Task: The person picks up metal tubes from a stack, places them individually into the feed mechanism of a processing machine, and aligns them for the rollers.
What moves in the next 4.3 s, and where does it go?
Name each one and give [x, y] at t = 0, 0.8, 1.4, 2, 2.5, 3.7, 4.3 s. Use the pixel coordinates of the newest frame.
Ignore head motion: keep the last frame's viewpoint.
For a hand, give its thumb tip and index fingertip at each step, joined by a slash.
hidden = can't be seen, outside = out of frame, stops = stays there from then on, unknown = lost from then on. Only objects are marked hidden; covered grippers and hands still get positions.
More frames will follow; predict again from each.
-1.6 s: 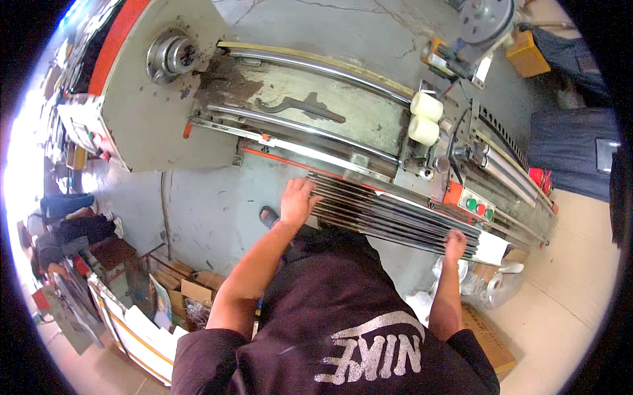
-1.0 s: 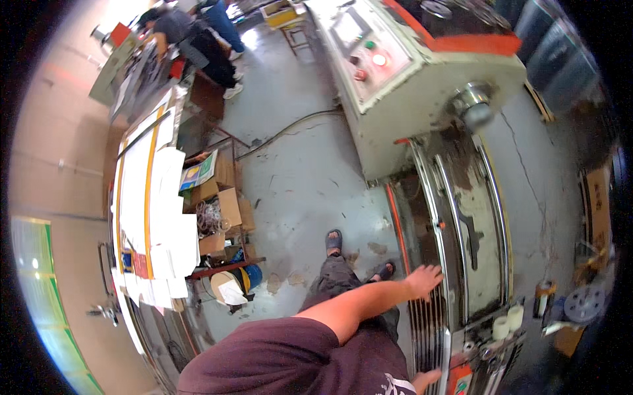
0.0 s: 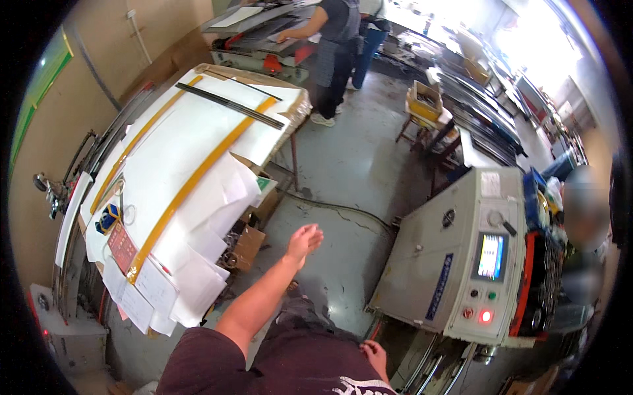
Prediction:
bunch of long dark metal tubes: [229, 105] [222, 105] [220, 110] [193, 226] outside outside outside
left hand: [311, 228]/[314, 228] [281, 139]/[286, 144] [280, 142]/[286, 146] [286, 300]/[285, 299] [358, 374]/[356, 370] outside outside
right hand: [365, 346]/[365, 343] [243, 97]/[241, 102] [211, 106]/[211, 113] [173, 207]/[173, 215] outside outside outside

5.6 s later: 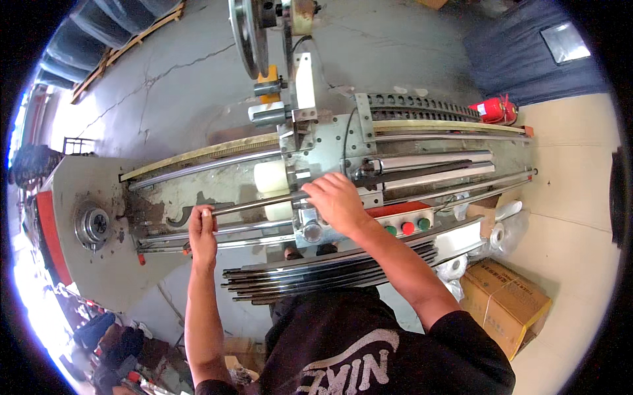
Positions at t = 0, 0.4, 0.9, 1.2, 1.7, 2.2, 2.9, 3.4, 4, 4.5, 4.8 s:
single dark tapered metal tube: [336, 189] [332, 185] [333, 191] [335, 190] [332, 204] [336, 203] [331, 205] [339, 205] [338, 208] [337, 207] [333, 195]
thin translucent tape strip: hidden hidden hidden hidden hidden hidden hidden [266, 141] [265, 153] stops
left hand: [206, 209]/[213, 212] [216, 179]/[209, 170] [246, 116]/[265, 129] [288, 146]/[287, 148] [238, 223]/[237, 218] [209, 179]/[208, 174] outside [270, 137]/[268, 132] [266, 198]/[267, 199] [264, 203]/[262, 205] [287, 224]/[284, 220]
right hand: [311, 201]/[307, 188] [312, 196]/[307, 184] [313, 200]/[310, 188] [313, 202]/[310, 190] [315, 216]/[312, 205] [316, 217]/[313, 205] [315, 218]/[311, 205] [318, 221]/[313, 208] [318, 224]/[314, 211] [317, 221]/[312, 209] [314, 207]/[310, 196]

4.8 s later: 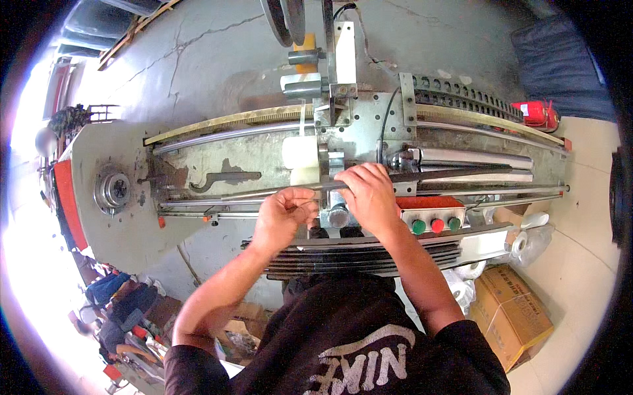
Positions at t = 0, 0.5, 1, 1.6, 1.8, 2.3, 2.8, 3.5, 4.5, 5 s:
single dark tapered metal tube: [366, 181] [366, 186] [366, 184] [368, 181] [366, 180] [370, 166] [398, 165] [378, 160] [336, 163] [250, 161]
left hand: [313, 205]/[310, 200] [303, 205]/[296, 192] [295, 202]/[289, 150] [297, 193]/[291, 145] [299, 190]/[288, 153] [276, 175]/[271, 167] [315, 195]/[308, 155] [315, 190]/[313, 154] [281, 181]/[281, 155] [187, 196]/[176, 167]
right hand: [344, 191]/[341, 179] [344, 195]/[344, 183] [344, 193]/[343, 181] [344, 190]/[349, 178] [341, 188]/[349, 177] [355, 174]/[356, 158] [384, 197]/[396, 173] [402, 244]/[408, 224] [297, 268]/[293, 253] [254, 268]/[246, 248]

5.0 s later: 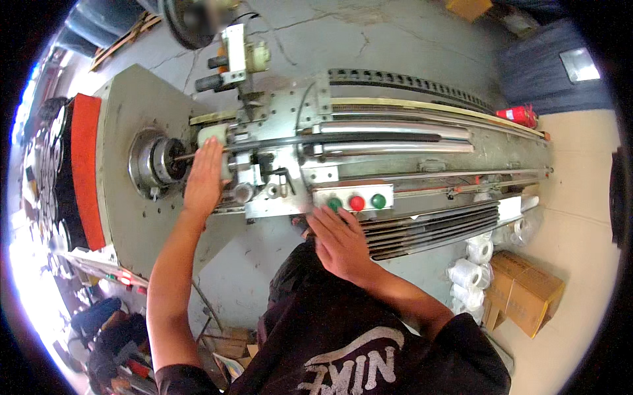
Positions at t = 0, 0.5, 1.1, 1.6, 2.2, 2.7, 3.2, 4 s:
single dark tapered metal tube: [299, 140] [290, 140] [287, 138] [283, 140] [278, 140] [272, 141] [266, 141] [260, 142]
left hand: [223, 181]/[218, 144] [221, 179]/[216, 150] [201, 172]/[194, 141] [203, 173]/[193, 143] [200, 173]/[193, 148] [200, 172]/[194, 149] [199, 171]/[196, 148] [213, 170]/[210, 150]
right hand: [318, 241]/[314, 215] [384, 135]/[398, 115] [385, 142]/[399, 119] [380, 147]/[392, 122] [406, 128]/[377, 118] [400, 144]/[361, 134] [381, 158]/[345, 149] [332, 166]/[310, 157]

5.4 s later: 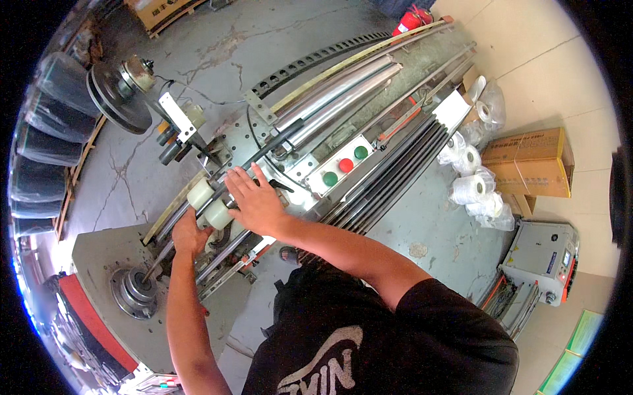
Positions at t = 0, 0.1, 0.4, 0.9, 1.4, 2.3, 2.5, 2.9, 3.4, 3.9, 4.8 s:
single dark tapered metal tube: [224, 188] [223, 190] [221, 190] [215, 195] [206, 206] [200, 215] [196, 221] [199, 222] [197, 225] [200, 229] [194, 233]
left hand: [211, 231]/[196, 209] [202, 237]/[188, 217] [175, 264]/[161, 250] [205, 235]/[189, 216] [186, 253]/[171, 235] [204, 232]/[192, 218] [213, 222]/[202, 213] [186, 252]/[172, 239] [210, 235]/[196, 220] [182, 261]/[166, 247] [220, 219]/[213, 212]
right hand: [230, 210]/[228, 178] [232, 210]/[230, 178] [231, 209]/[231, 177] [231, 207]/[233, 175] [237, 203]/[235, 172] [239, 208]/[233, 176] [241, 208]/[233, 177] [244, 208]/[238, 177] [240, 202]/[235, 172] [201, 166]/[212, 167] [206, 168]/[216, 164]

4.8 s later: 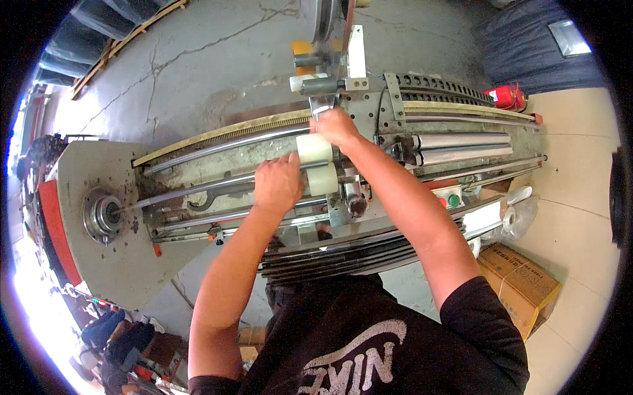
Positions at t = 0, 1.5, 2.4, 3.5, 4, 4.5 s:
single dark tapered metal tube: [255, 177] [244, 172] [240, 177] [226, 175] stops
small piece of white tape: hidden hidden hidden [350, 241] [351, 241] [335, 225]
left hand: [296, 180]/[292, 168] [288, 181]/[283, 150] [294, 176]/[282, 130] [290, 153]/[292, 123] [297, 170]/[286, 119] [308, 160]/[290, 129]
right hand: [308, 118]/[316, 120] [367, 208]/[363, 188] [365, 206]/[356, 197] [350, 250]/[354, 240] [351, 250]/[355, 242] [337, 237]/[344, 227]

